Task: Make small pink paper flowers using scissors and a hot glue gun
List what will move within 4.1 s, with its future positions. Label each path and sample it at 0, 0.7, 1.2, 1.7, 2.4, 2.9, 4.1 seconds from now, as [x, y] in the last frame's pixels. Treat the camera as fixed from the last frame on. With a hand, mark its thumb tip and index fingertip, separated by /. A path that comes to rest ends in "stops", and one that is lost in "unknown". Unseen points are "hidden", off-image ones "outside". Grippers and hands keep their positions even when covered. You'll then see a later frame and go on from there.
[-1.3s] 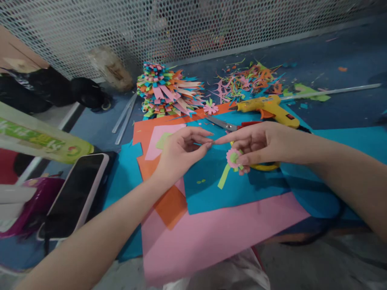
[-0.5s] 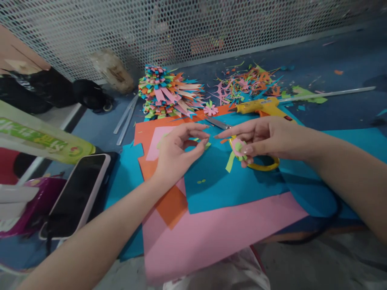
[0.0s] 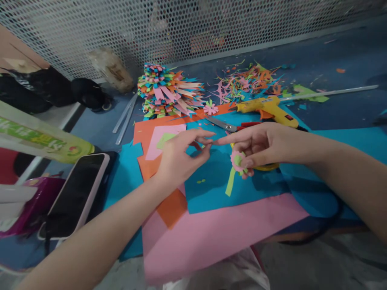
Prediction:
pink paper flower with green stem: [238, 161] [240, 147] [241, 134] [239, 132] [238, 132] [239, 135] [237, 130]
left hand: [205, 146]/[214, 137] [204, 141]/[206, 133] [212, 145]/[210, 147] [218, 151]/[214, 153] [213, 150]/[219, 153] [215, 152]/[219, 154] [236, 184]/[243, 182]
right hand: [236, 167]/[209, 145] [237, 153]/[215, 135] [238, 139]/[223, 122] [237, 136]/[223, 122] [234, 137]/[225, 123] [235, 139]/[224, 125] [236, 135]/[229, 122]

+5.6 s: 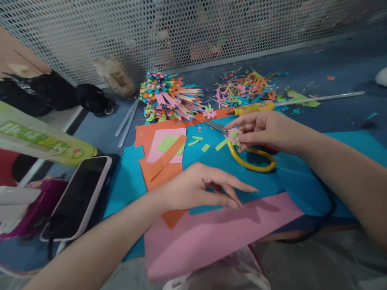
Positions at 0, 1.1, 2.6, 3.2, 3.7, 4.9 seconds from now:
pink paper flower with green stem: [233, 136] [232, 139] [232, 140] [233, 140] [236, 137] [232, 151]
left hand: [240, 208]/[252, 203] [246, 231]/[239, 229] [239, 189]/[254, 176] [239, 190]/[225, 186] [238, 174]/[215, 174] [234, 160]/[213, 144]
right hand: [232, 142]/[227, 132] [230, 144]/[224, 134] [230, 144]/[224, 135] [231, 145]/[225, 135] [232, 143]/[239, 135] [227, 164]/[231, 151]

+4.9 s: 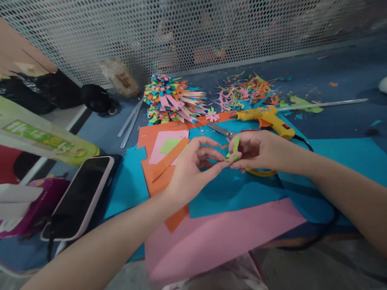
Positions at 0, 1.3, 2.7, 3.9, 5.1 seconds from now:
pink paper flower with green stem: [235, 155] [210, 142] [194, 134] [196, 136] [197, 136]
left hand: [237, 164]/[216, 147] [206, 144]/[197, 135] [188, 134]/[181, 132] [193, 133]/[183, 133] [192, 136]/[185, 134]
right hand: [230, 168]/[234, 155] [256, 155]/[250, 138] [233, 153]/[235, 129] stops

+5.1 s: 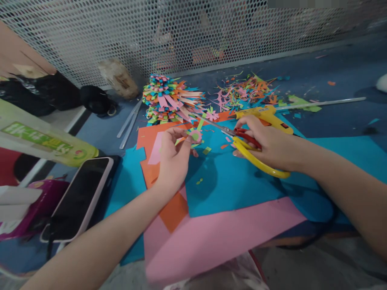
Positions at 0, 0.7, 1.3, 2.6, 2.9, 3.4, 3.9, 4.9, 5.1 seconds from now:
pink paper flower with green stem: [196, 136] [197, 137] [204, 139] [211, 143] stops
yellow hot glue gun: [263, 115] [263, 115] [263, 115] [254, 102] stops
left hand: [191, 136]/[184, 134] [197, 137]/[186, 132] [205, 139]/[199, 134] [208, 148]/[208, 143] [205, 147]/[204, 143] [204, 149]/[201, 147] stops
right hand: [233, 153]/[234, 132] [232, 147]/[240, 132] [247, 132]/[248, 128] [253, 123]/[262, 106] [255, 126]/[267, 102] [252, 126]/[268, 105] [251, 124]/[266, 105] [250, 127]/[266, 108] [250, 124]/[267, 108]

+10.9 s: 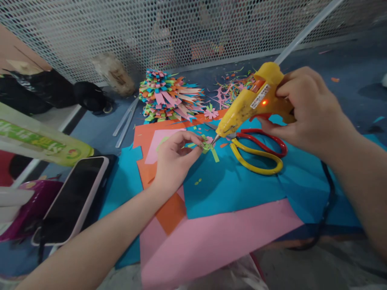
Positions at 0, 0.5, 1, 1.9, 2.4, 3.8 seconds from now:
pink paper flower with green stem: [209, 144] [209, 144] [207, 143] [214, 142] [220, 146] [224, 151]
yellow hot glue gun: [253, 99] [253, 103] [256, 114] [252, 112] stops
left hand: [205, 146]/[199, 145] [202, 149]/[200, 146] [208, 144]/[197, 140] [223, 143]/[207, 147] [228, 152]/[211, 151] [224, 153]/[215, 154]
right hand: [254, 119]/[269, 106] [255, 123]/[265, 104] [256, 116]/[268, 109] [246, 132]/[246, 134] [237, 146]/[220, 133] [237, 146]/[221, 135]

